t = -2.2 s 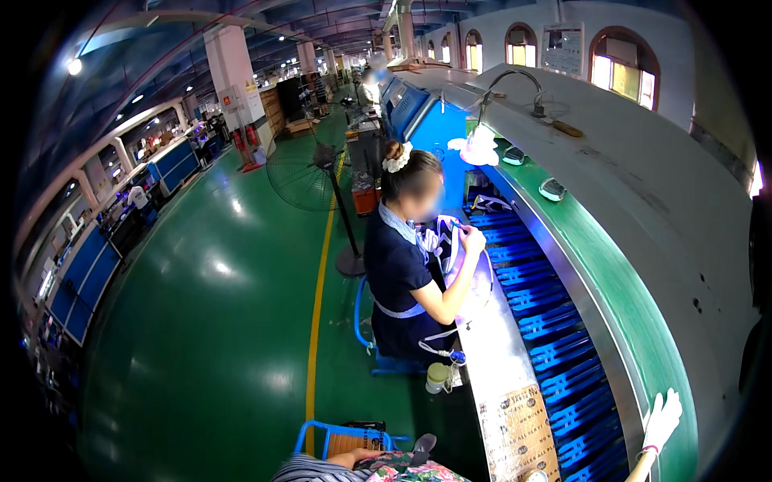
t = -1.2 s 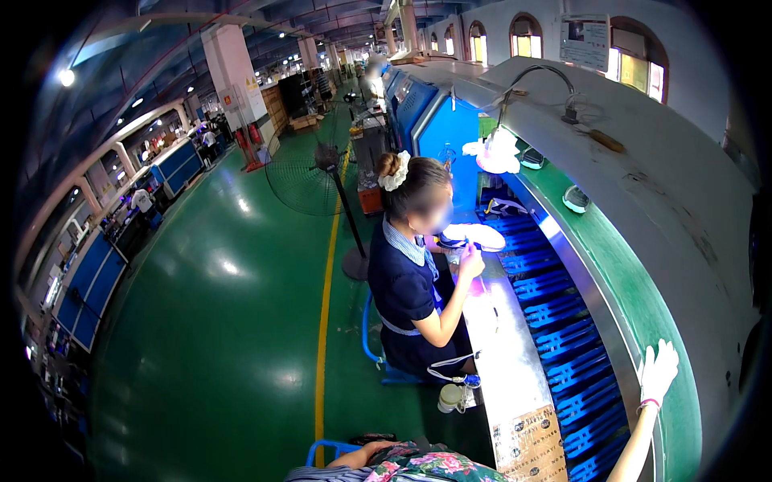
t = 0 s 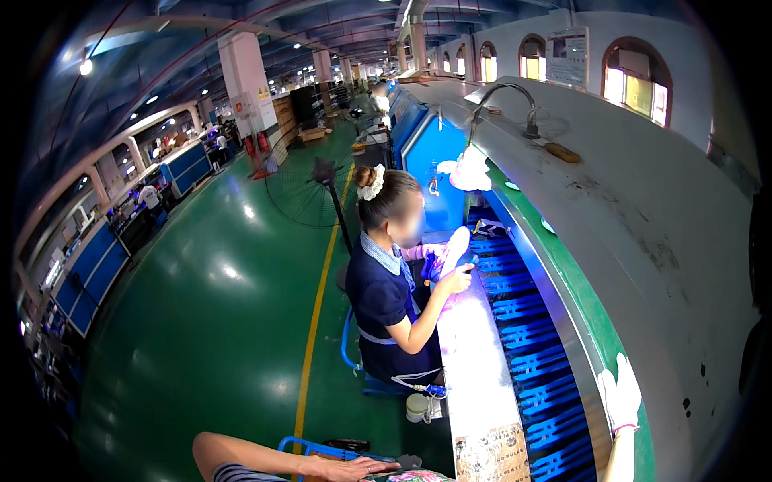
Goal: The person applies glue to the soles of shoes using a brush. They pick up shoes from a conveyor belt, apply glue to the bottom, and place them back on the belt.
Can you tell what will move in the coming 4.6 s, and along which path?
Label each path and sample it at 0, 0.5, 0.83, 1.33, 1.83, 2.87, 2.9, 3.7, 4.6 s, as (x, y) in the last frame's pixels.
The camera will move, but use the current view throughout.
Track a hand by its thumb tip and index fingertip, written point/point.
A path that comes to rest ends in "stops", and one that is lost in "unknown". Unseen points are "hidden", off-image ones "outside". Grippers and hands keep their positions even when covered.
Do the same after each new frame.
left hand: outside/(391, 465) outside/(414, 470) outside/(409, 470) outside/(411, 464) (375, 477)/(407, 464) (374, 477)/(408, 458) stops

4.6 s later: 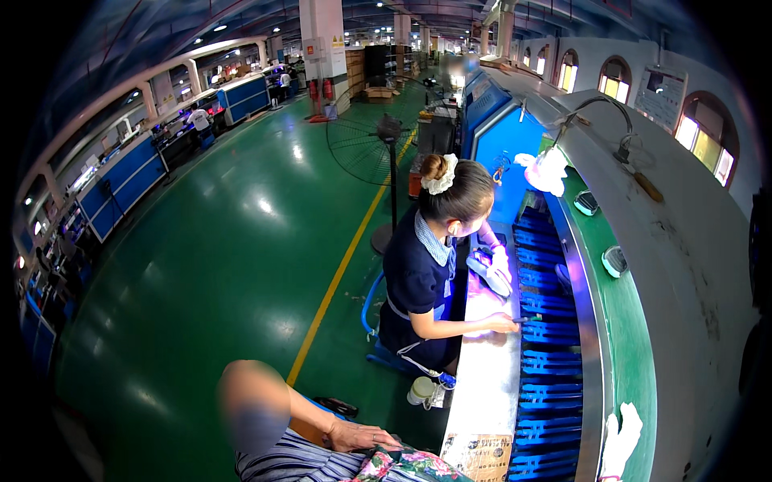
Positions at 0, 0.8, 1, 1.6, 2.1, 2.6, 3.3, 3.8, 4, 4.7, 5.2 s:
left hand: (354, 460)/(399, 450) (345, 461)/(397, 449) (345, 461)/(398, 450) (349, 457)/(401, 447) (344, 457)/(392, 443) (340, 456)/(389, 442) (341, 450)/(390, 441) (342, 456)/(389, 443) (346, 451)/(386, 440) (347, 448)/(394, 440) (356, 445)/(400, 435)

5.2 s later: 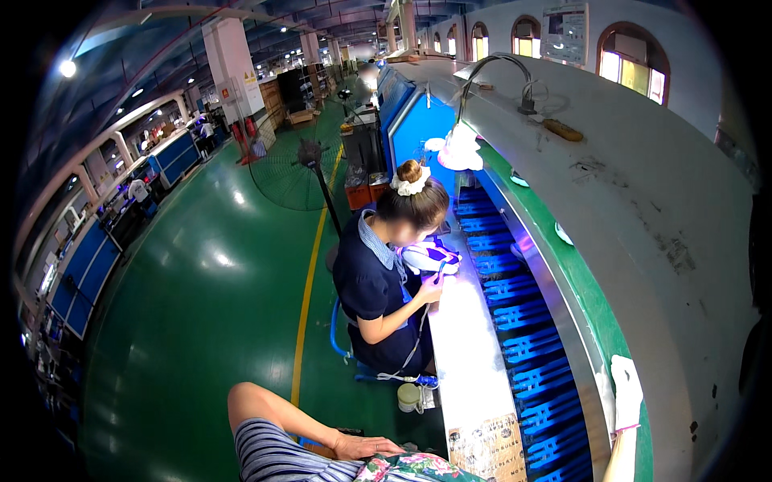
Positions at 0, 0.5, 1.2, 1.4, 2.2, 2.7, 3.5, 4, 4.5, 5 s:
left hand: (362, 477)/(400, 456) (367, 464)/(398, 449) (375, 453)/(394, 445) (371, 455)/(396, 442) (357, 473)/(393, 447) (363, 472)/(397, 449) (370, 463)/(394, 450) (366, 465)/(390, 447) (364, 464)/(393, 443) (361, 459)/(387, 444)

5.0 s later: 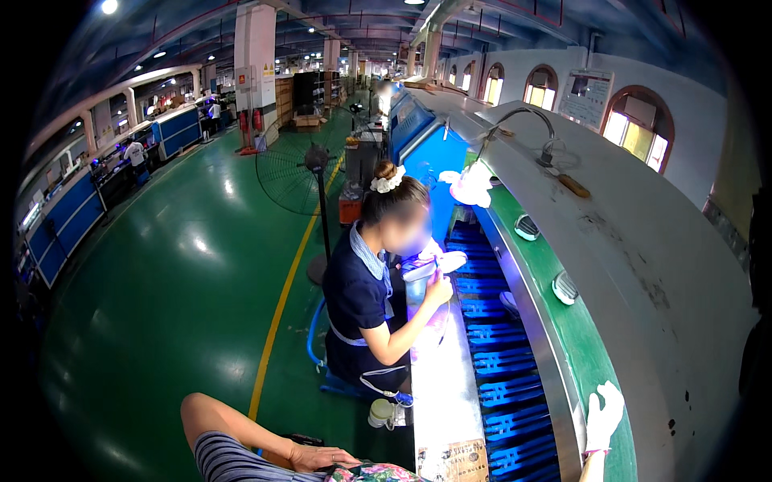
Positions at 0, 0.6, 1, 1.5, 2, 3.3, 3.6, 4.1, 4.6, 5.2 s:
left hand: (331, 478)/(358, 466) (325, 464)/(351, 454) (323, 467)/(344, 461) (306, 461)/(342, 454) unknown
right hand: (594, 402)/(601, 393) (610, 402)/(617, 396) (612, 399)/(620, 397) (611, 399)/(622, 397) (611, 400)/(622, 398) (611, 392)/(624, 390) (610, 391)/(624, 389) (610, 392)/(625, 390) (618, 398)/(634, 397) (617, 408)/(628, 410)

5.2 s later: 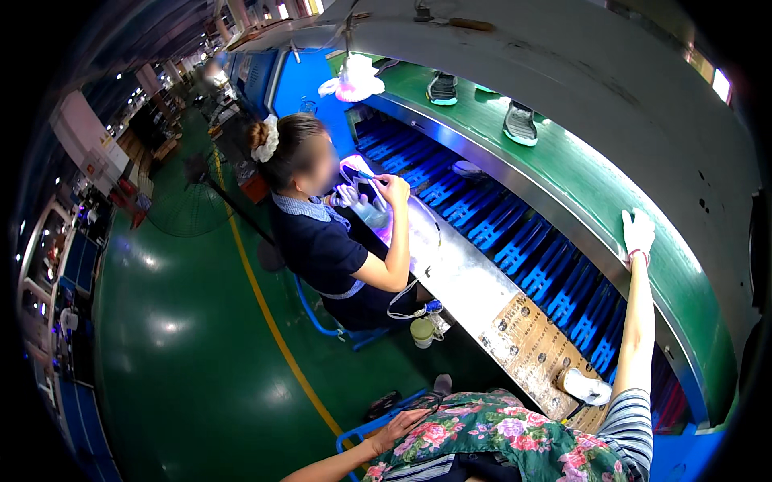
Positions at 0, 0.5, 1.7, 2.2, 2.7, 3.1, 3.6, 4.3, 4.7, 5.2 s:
left hand: (416, 432)/(426, 414) (414, 429)/(423, 409) (416, 428)/(424, 409) (416, 426)/(424, 405) (413, 422)/(421, 402) (413, 420)/(419, 401) (413, 421)/(420, 404) (409, 432)/(423, 410) (414, 440)/(425, 411) (412, 452)/(425, 413)

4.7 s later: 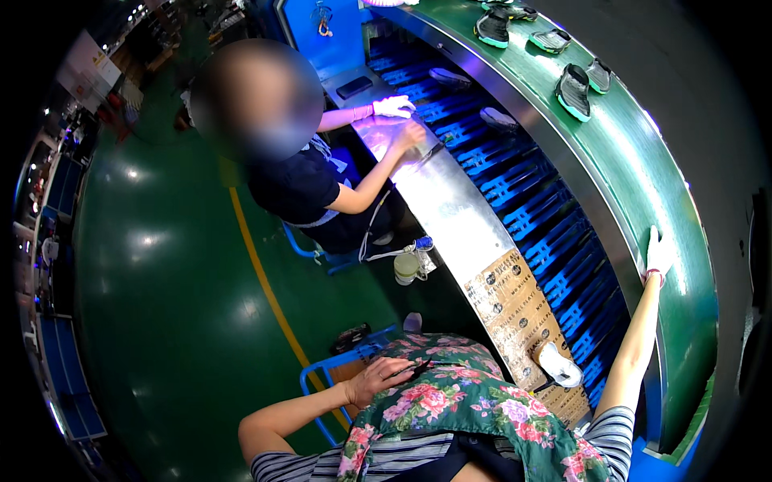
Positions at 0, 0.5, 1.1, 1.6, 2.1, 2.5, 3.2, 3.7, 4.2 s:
left hand: (396, 399)/(412, 372) (393, 413)/(413, 376) (391, 417)/(413, 375) (387, 416)/(410, 372) (386, 408)/(407, 367) (385, 393)/(404, 364) (387, 390)/(409, 367) (397, 395)/(423, 377) (415, 397)/(442, 390)
right hand: (655, 227)/(663, 230) (658, 227)/(665, 229) (658, 225)/(663, 230) (659, 228)/(665, 231) (661, 232)/(668, 235) (662, 236)/(670, 239) (648, 246)/(659, 242) (558, 327)/(562, 321) (522, 390)/(509, 379)

